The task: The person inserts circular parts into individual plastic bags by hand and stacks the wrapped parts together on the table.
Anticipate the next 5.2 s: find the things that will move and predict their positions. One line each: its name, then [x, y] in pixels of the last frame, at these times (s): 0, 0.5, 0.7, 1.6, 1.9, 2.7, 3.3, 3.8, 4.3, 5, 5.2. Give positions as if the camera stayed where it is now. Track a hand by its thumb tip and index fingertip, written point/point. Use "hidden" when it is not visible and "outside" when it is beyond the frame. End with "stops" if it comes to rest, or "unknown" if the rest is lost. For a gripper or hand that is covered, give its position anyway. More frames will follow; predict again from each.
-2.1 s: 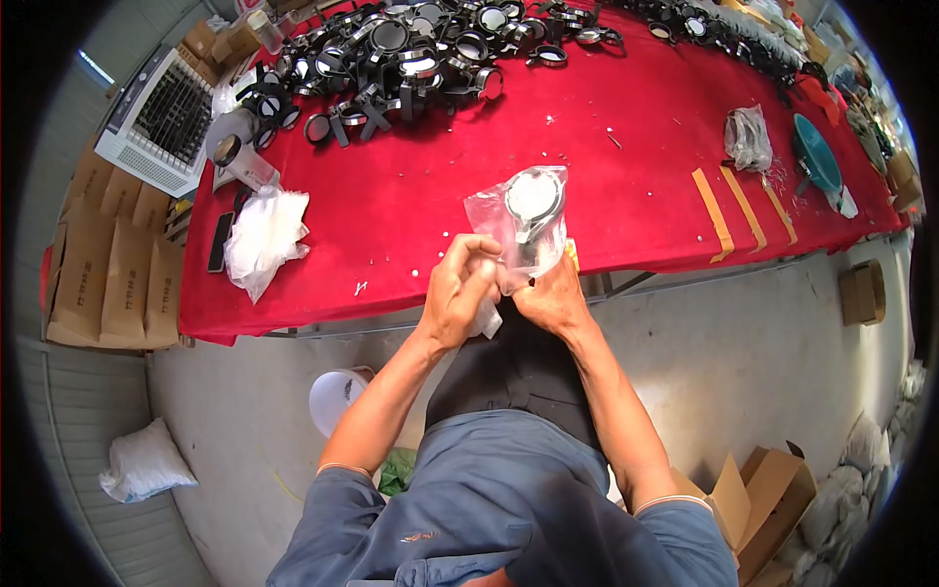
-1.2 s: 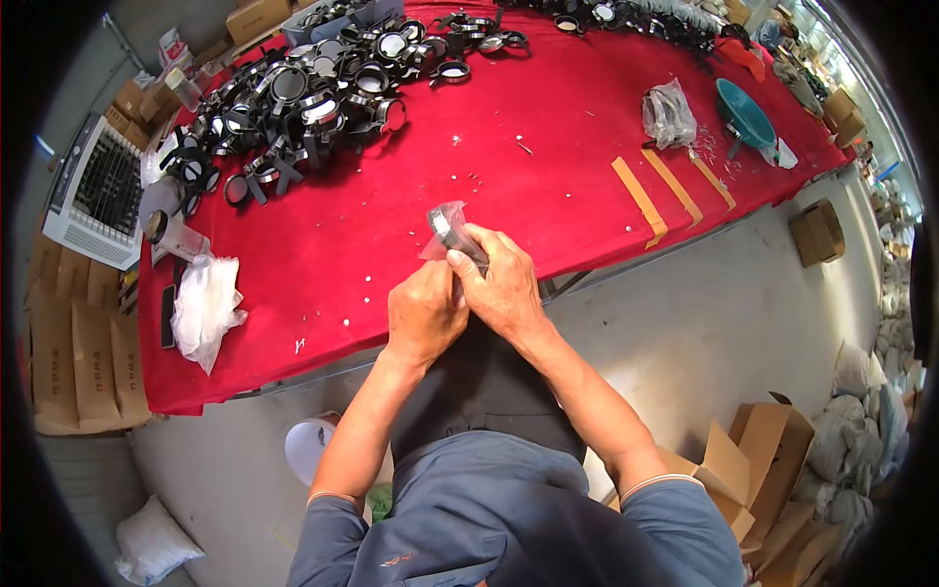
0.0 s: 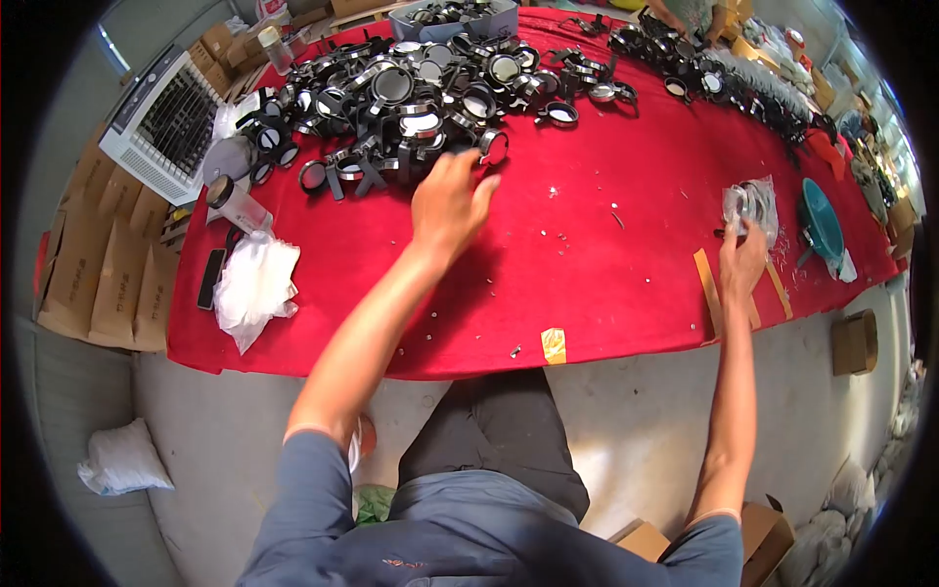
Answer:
round steel lid with black handle: [493, 147] [500, 156] [523, 193] [569, 338] [589, 330] [568, 350] [574, 329] [598, 325] [605, 325] [549, 394] [550, 378]
clear plastic bag: [488, 297] [487, 266] [487, 252] [470, 395] [494, 402] [490, 386] [503, 375] [496, 402] [518, 386] [563, 389] [557, 374]
left hand: [497, 183]/[479, 159] [500, 170]/[493, 159] [506, 190]/[501, 180] [451, 328]/[490, 319] [487, 388]/[486, 339] [444, 340]/[467, 349] [507, 398]/[502, 381] [482, 362]/[493, 362] [500, 365]/[502, 361] [529, 372]/[539, 356] [534, 385]/[548, 372]
right hand: [732, 227]/[742, 220] [680, 341]/[683, 332] [649, 345]/[654, 335] [498, 385]/[507, 375] [531, 374]/[532, 383] [523, 381]/[529, 391] [524, 362]/[536, 378] [544, 368]/[561, 380] [548, 360]/[552, 365] [544, 450]/[564, 450] [546, 426]/[579, 417]

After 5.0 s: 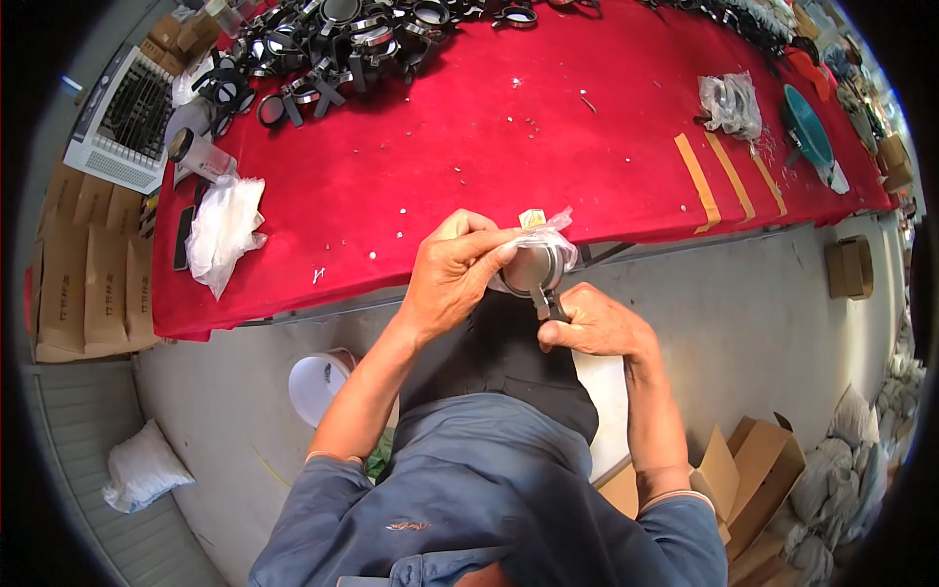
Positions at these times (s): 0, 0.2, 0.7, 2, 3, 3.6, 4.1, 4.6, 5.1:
round steel lid with black handle: [531, 266] [531, 251] [538, 200] [699, 70] [701, 92] stops
clear plastic bag: [543, 242] [535, 237] [534, 209] [696, 73] [699, 96] stops
round steel lid with black handle: hidden hidden hidden hidden [411, 143] [487, 186] [487, 196] [474, 183] [486, 175]
clear plastic bag: hidden hidden hidden hidden hidden hidden [223, 218] [281, 222] [411, 226]
clear plastic bag: hidden hidden hidden hidden hidden hidden [259, 178] [325, 182] [325, 182]
left hand: [506, 245]/[515, 226] [515, 262]/[528, 244] [533, 276]/[540, 253] [417, 144]/[403, 115] [429, 203]/[419, 197] [210, 251]/[199, 250] [232, 226]/[224, 231] [267, 222]/[273, 225] [381, 266]/[370, 274]
right hand: [535, 332]/[559, 339] [535, 311]/[572, 302] [541, 261]/[533, 248] [703, 75]/[712, 75] [431, 192]/[426, 192] [468, 247]/[453, 254] [459, 263]/[448, 269] [438, 259]/[433, 251] [450, 240]/[450, 244]

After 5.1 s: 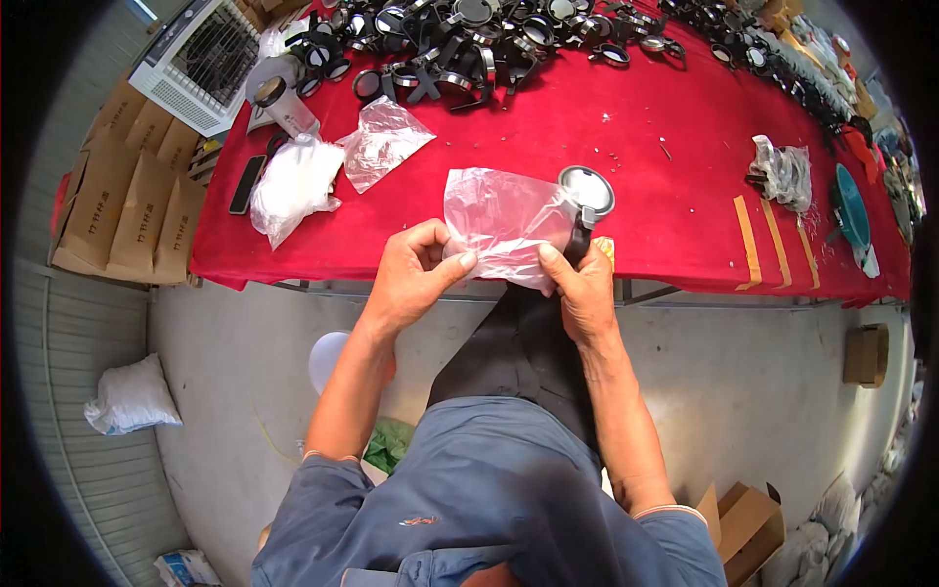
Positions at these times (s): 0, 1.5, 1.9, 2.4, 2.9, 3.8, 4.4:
round steel lid with black handle: [584, 195] [586, 193] [610, 199] [664, 227] [585, 257] [609, 235] [623, 231]
clear plastic bag: [508, 225] [542, 246] [560, 242] [579, 234] [586, 247] [606, 232] [622, 229]
clear plastic bag: [384, 142] [384, 142] [384, 142] [384, 142] [384, 142] [653, 180] [557, 254]
left hand: [472, 253]/[458, 260] [531, 275]/[523, 270] [544, 239]/[538, 246] [542, 225]/[537, 234] [561, 239]/[548, 250] [660, 191]/[660, 182] [599, 244]/[583, 209]
right hand: [542, 245]/[537, 250] [574, 212]/[573, 245] [578, 237]/[576, 234] [622, 278]/[628, 290] [578, 302]/[584, 320] [609, 269]/[618, 282] [609, 270]/[620, 274]

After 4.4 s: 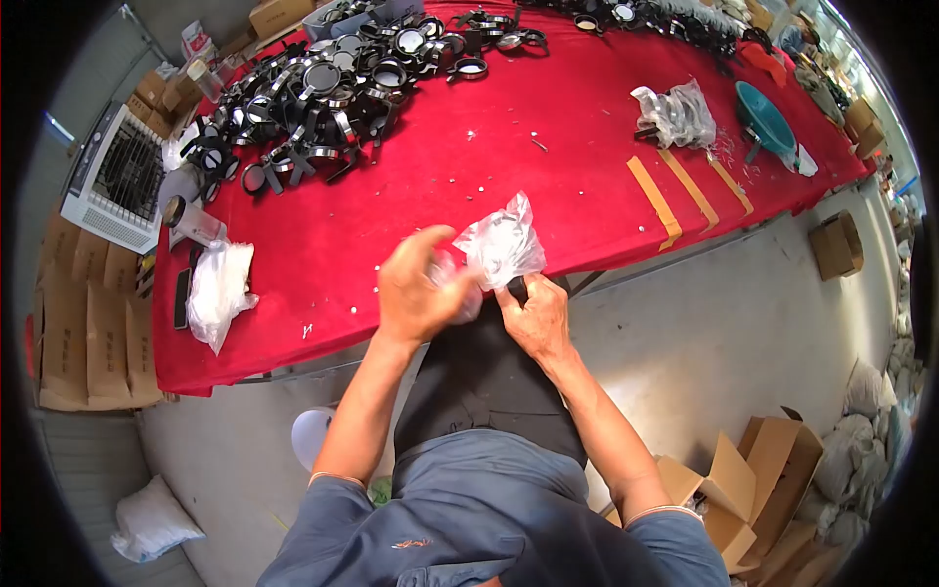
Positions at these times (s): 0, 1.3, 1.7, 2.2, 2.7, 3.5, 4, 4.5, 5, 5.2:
round steel lid with black handle: [503, 244] [463, 203] [516, 209] [645, 98] [655, 105] [642, 100] stops
clear plastic bag: [502, 242] [465, 210] [514, 211] [641, 98] [653, 106] [640, 102] stops
clear plastic bag: [453, 286] [480, 298] [511, 304] [455, 225] [451, 224] [439, 203] [372, 161] [384, 299] [408, 321] [420, 306]
round steel lid with black handle: hidden hidden hidden hidden hidden [337, 121] [343, 125] [420, 256] [451, 272] [501, 259]
left hand: [474, 268]/[447, 241] [486, 264]/[477, 238] [528, 272]/[515, 252] [462, 194]/[446, 196] [459, 193]/[444, 195] [435, 174]/[419, 172] [356, 132]/[343, 139] [391, 248]/[413, 241] [411, 275]/[440, 268] [393, 269]/[434, 254]
right hand: [501, 286]/[514, 286] [500, 268]/[507, 242] [519, 227]/[540, 205] [648, 96]/[662, 100] [651, 110]/[699, 114] [640, 114]/[678, 97] [630, 252]/[631, 240] [479, 300]/[478, 241] [446, 330]/[452, 310] [480, 308]/[475, 295]

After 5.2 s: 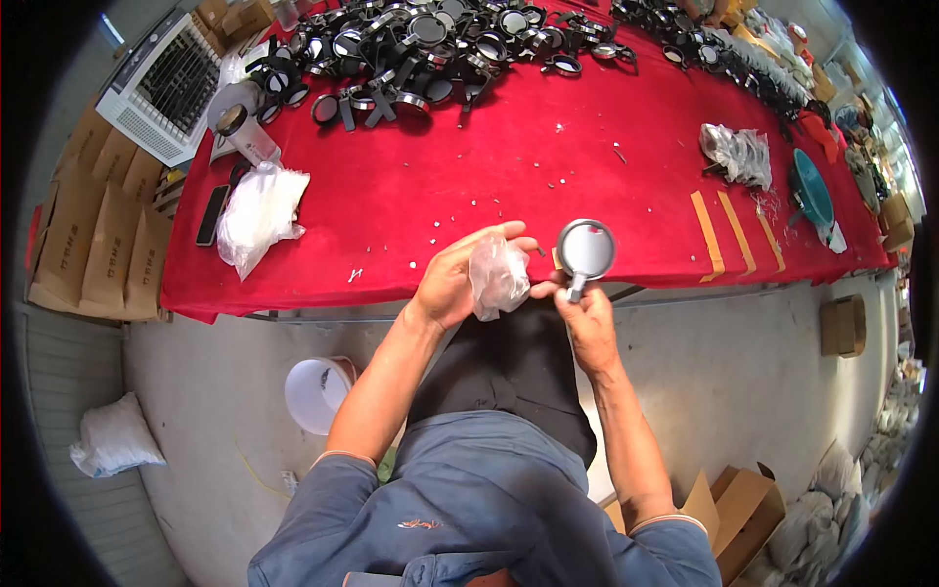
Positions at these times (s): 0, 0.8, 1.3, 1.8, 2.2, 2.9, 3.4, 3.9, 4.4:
clear plastic bag: [497, 274] [501, 261] [506, 273] [504, 279] [510, 280] [521, 263] [540, 255] [534, 239] [567, 224]
round steel lid with black handle: [585, 249] [606, 232] [592, 225] [552, 225] [571, 214] [533, 302] [546, 238] [535, 228] [570, 223]
left hand: [484, 231]/[522, 228] [469, 235]/[483, 247] [472, 234]/[486, 251] [525, 289]/[488, 249] [494, 274]/[492, 268] [527, 277]/[525, 273] [531, 273]/[520, 272] [559, 287]/[552, 272] [564, 262]/[561, 248]
right hand: [556, 291]/[548, 277] [553, 272]/[571, 256] [568, 276]/[567, 248] [524, 265]/[533, 254] [539, 251]/[549, 248] [555, 326]/[577, 239] [555, 285]/[560, 266] [562, 302]/[558, 252] [569, 247]/[605, 205]

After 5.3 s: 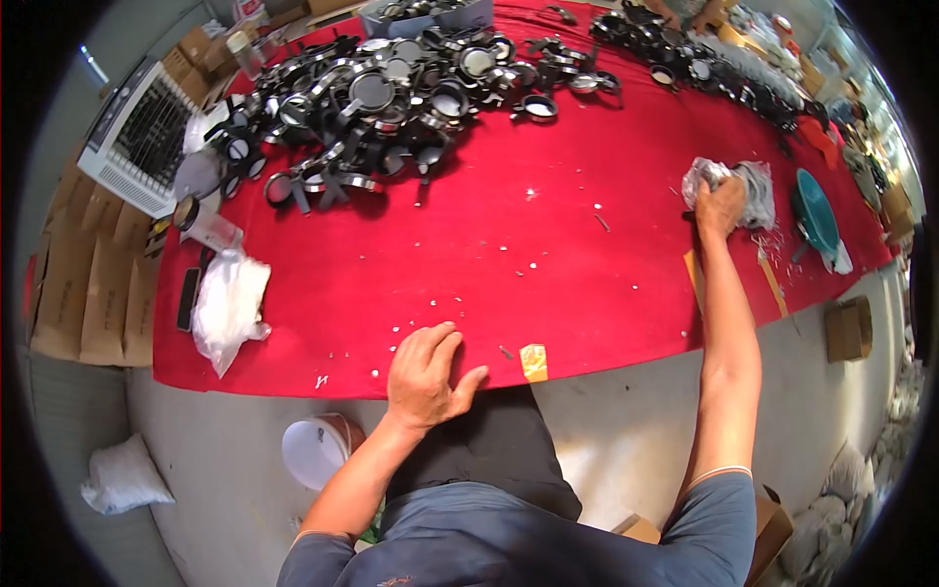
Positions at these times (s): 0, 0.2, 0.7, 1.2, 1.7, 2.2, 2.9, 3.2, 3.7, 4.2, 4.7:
round steel lid with black handle: hidden hidden hidden hidden hidden [375, 302] [375, 302] [375, 302] [385, 291] [451, 290] [450, 320]
clear plastic bag: hidden hidden hidden hidden hidden hidden [218, 310] [204, 317] [267, 336] [323, 326] [365, 351]
bunch of black and steel lids: [370, 106] [370, 106] [372, 81] [384, 130] [383, 201] [362, 216] stops
left hand: [480, 368]/[457, 335] [473, 361]/[449, 323] [412, 97]/[394, 50] [408, 124]/[392, 102] [404, 198]/[389, 167] [274, 255]/[262, 222] [218, 341]/[216, 331] [192, 335]/[202, 326] [235, 335]/[245, 330] [296, 341]/[302, 306] [344, 367]/[330, 325]
right hand: [704, 179]/[723, 179] [701, 182]/[727, 167] [573, 313]/[602, 280] [575, 311]/[603, 282] [575, 312]/[603, 285] [576, 311]/[602, 284] [557, 311]/[577, 280] [344, 372]/[310, 326] [396, 342]/[413, 329] [440, 331]/[440, 336] [429, 373]/[434, 368]

